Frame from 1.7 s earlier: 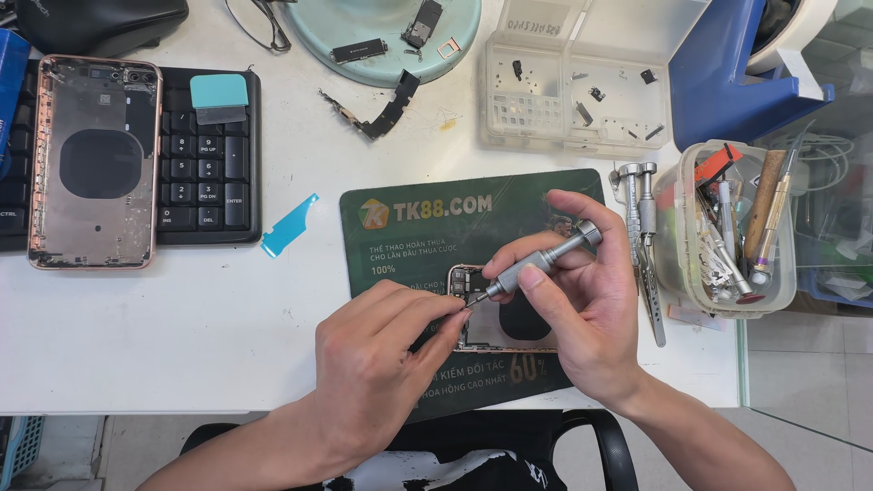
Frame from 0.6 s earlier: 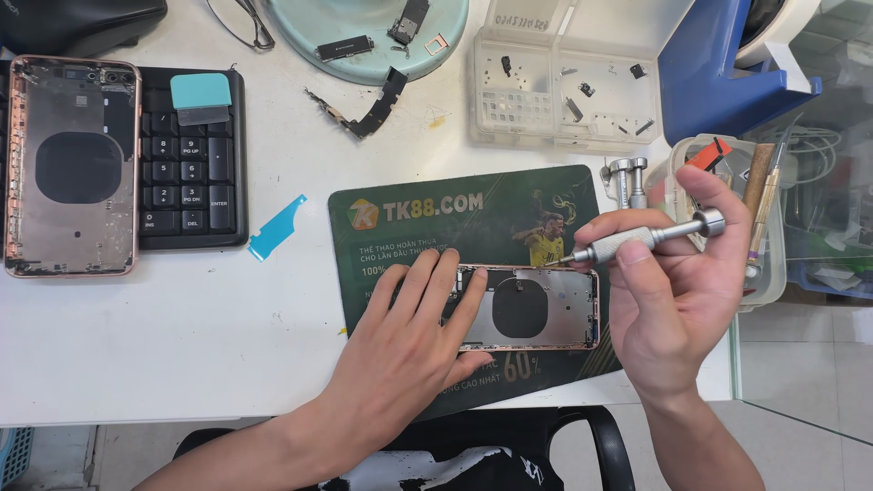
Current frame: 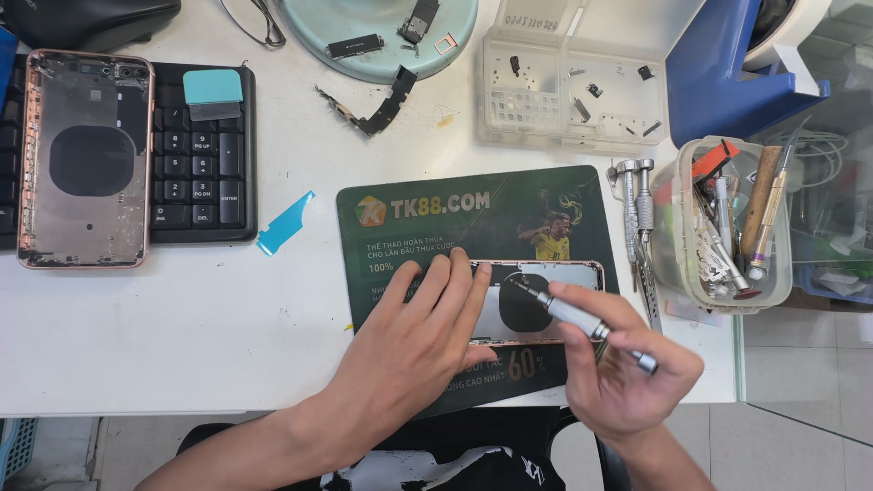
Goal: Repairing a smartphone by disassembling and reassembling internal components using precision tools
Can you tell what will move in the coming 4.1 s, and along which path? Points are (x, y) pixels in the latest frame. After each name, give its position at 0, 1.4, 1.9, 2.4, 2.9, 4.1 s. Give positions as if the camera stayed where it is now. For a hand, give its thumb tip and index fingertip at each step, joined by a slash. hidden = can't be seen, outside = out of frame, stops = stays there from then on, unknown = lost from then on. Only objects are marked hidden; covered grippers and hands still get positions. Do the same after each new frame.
silver precision screwdriver: (584, 322) (535, 308) (527, 301) (519, 303) stops
rose-gold phone housing: (525, 303) (541, 294) stops
left hand: (492, 354)/(483, 265) (516, 345)/(473, 265) stops
right hand: (568, 328)/(621, 341) (526, 323)/(542, 331) (529, 324)/(531, 305) (528, 330)/(524, 305) (517, 326)/(520, 305) (524, 331)/(516, 317)

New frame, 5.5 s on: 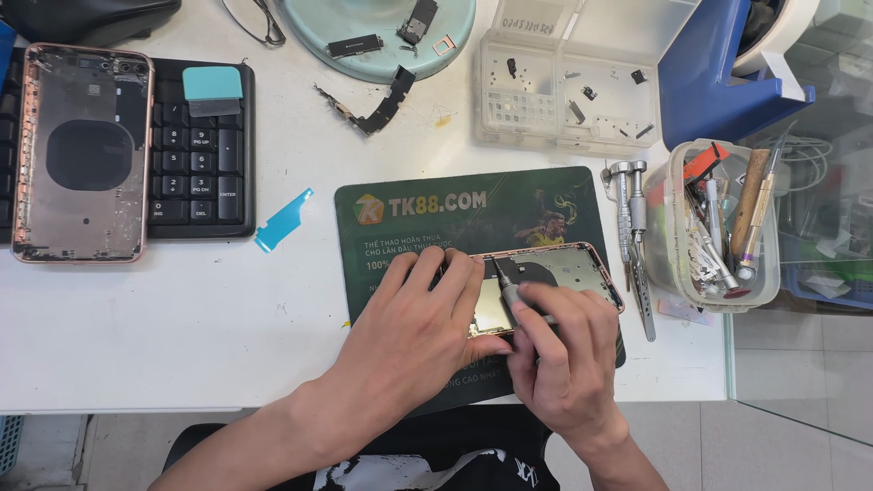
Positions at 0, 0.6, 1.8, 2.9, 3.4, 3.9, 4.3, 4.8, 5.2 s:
silver precision screwdriver: (516, 300) (516, 299) (516, 301) (600, 121) (584, 110) (574, 224) (548, 253) stops
rose-gold phone housing: (537, 288) (535, 287) (535, 287) (520, 299) stops
left hand: (517, 346)/(469, 264) (515, 346)/(469, 261) (517, 346)/(463, 268) (489, 353)/(473, 252) (493, 356)/(476, 252) (462, 285)/(448, 262) (462, 292)/(462, 289) (458, 292)/(460, 295) (459, 290)/(457, 296)
right hand: (524, 329)/(522, 308) (521, 322)/(520, 309) (520, 321)/(522, 306) (602, 116)/(641, 88) (586, 107)/(613, 78) (595, 223)/(610, 171) (565, 247)/(575, 197) stops

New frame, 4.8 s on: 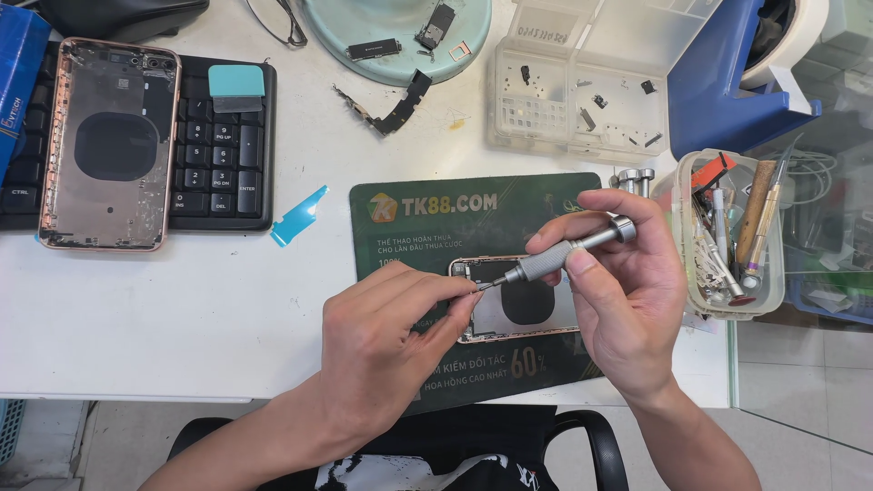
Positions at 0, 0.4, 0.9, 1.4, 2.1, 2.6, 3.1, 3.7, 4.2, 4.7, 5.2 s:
silver precision screwdriver: (559, 255) (557, 255) (552, 259) (626, 295) (528, 310) (522, 306) (522, 306) (513, 303) (508, 299) (510, 301) (516, 307)
left hand: (469, 290)/(471, 293) (470, 289)/(468, 293) (474, 287)/(470, 286) (482, 370)/(477, 264) (504, 345)/(482, 252) (505, 345)/(480, 252) (505, 345)/(480, 252) stops
right hand: (576, 251)/(586, 205) (573, 252)/(583, 206) (568, 254)/(580, 210) (638, 298)/(684, 286) (541, 336)/(546, 326) (538, 330)/(542, 317) (536, 330)/(541, 317) (515, 328)/(515, 316) (497, 321)/(500, 289) (505, 314)/(497, 290) (516, 320)/(497, 291)

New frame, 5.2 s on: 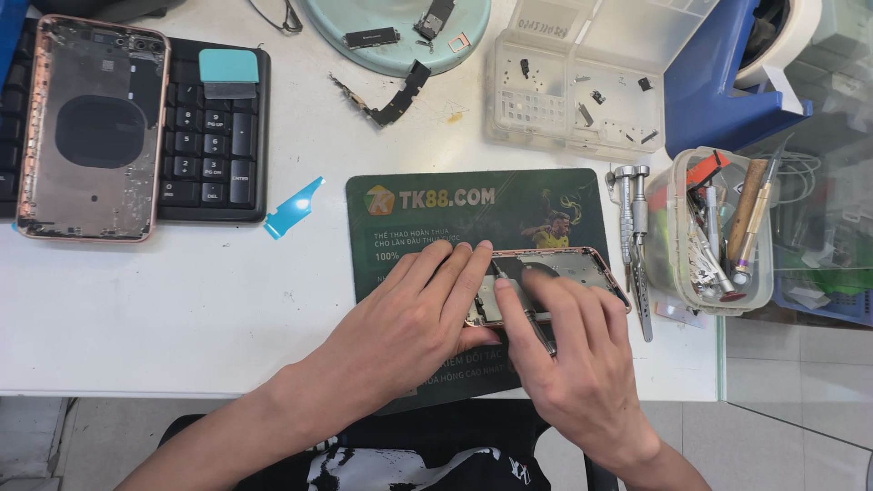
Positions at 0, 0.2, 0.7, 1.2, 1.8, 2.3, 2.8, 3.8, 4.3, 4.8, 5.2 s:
silver precision screwdriver: (521, 300) (517, 299) (517, 300) (516, 299) (519, 310) (517, 303) (511, 297) (511, 300) (558, 312) (664, 314) (661, 307)
rose-gold phone housing: (540, 286) (539, 287) (539, 288) (537, 287) (537, 288) (536, 288) (537, 287) (536, 286) (523, 293) (521, 311) (522, 319)
left hand: (502, 335)/(484, 247) (499, 337)/(483, 249) (498, 336)/(482, 249) (494, 335)/(481, 250) (494, 337)/(483, 252) (494, 340)/(483, 251) (491, 342)/(482, 252) (489, 342)/(482, 248) (472, 341)/(481, 247) (442, 342)/(474, 272) (456, 361)/(477, 280)
right hand: (521, 313)/(502, 284) (519, 316)/(503, 288) (503, 320)/(500, 292) (498, 315)/(499, 292) (511, 315)/(501, 292) (516, 308)/(504, 295) (521, 310)/(504, 289) (519, 307)/(503, 293) (558, 335)/(567, 314) (676, 313)/(696, 302) (676, 309)/(691, 298)

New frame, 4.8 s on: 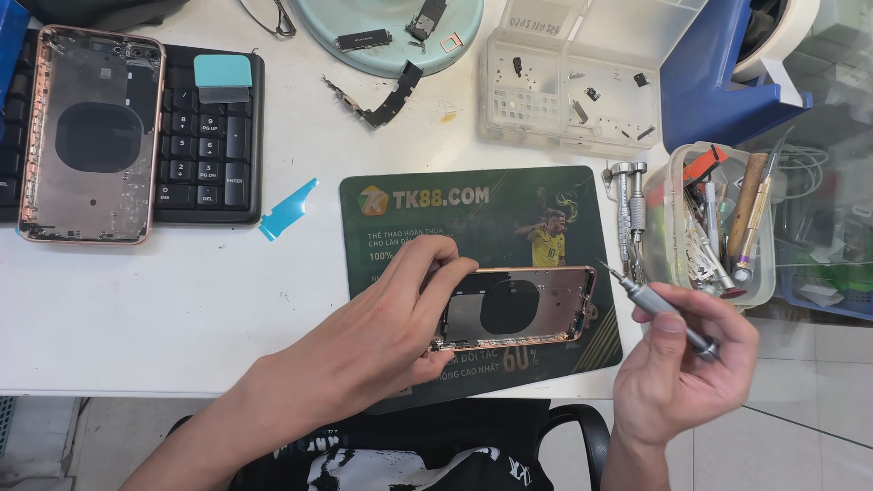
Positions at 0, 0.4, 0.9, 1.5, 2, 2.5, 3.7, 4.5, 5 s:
silver precision screwdriver: (660, 311) (657, 304) (661, 135) (599, 108) (597, 105) (553, 203) (527, 227) stops
left hand: (436, 341)/(465, 270) (450, 360)/(468, 278) (458, 357)/(472, 261) (458, 364)/(475, 259) (459, 365)/(477, 259) (469, 277)/(451, 246) (453, 269)/(448, 275) stops
right hand: (671, 310)/(693, 299) (672, 306)/(687, 294) (636, 127)/(715, 87) (595, 107)/(636, 65) (593, 104)/(631, 60) (563, 199)/(572, 135) (532, 223)/(539, 169) (533, 224)/(539, 171) (527, 228)/(533, 175)

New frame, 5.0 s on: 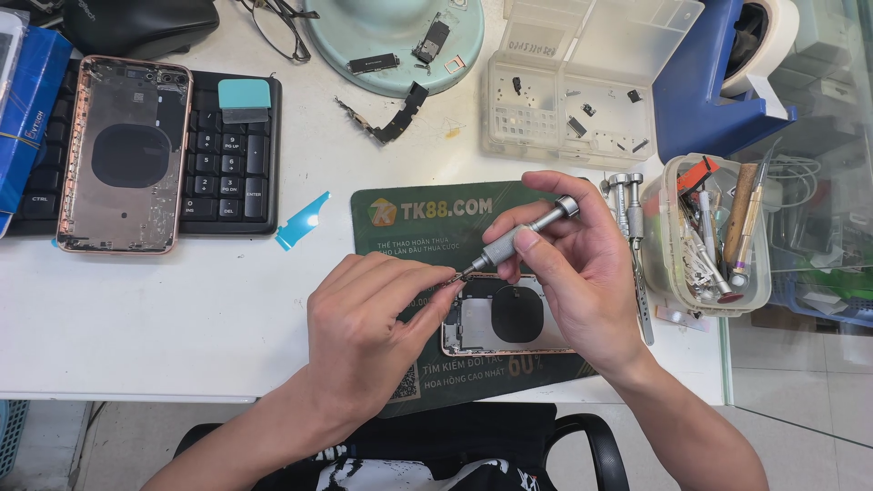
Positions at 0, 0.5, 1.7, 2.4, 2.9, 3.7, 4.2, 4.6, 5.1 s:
silver precision screwdriver: (518, 239) (604, 296) (498, 321) (554, 302) (539, 299) (539, 300) (539, 299) (553, 302) (515, 331)
left hand: (455, 277)/(447, 279) (461, 380)/(467, 269) (481, 359)/(463, 270) (469, 375)/(465, 277) (473, 318)/(462, 319) (469, 318)/(460, 322) (467, 317)/(460, 321) (475, 367)/(467, 275) (484, 358)/(460, 274)
right hand: (521, 235)/(526, 186) (598, 301)/(647, 274) (500, 345)/(503, 335) (579, 293)/(577, 269) (566, 285)/(560, 263) (564, 287)/(558, 264) (562, 287)/(558, 264) (581, 297)/(580, 268) (506, 346)/(519, 345)

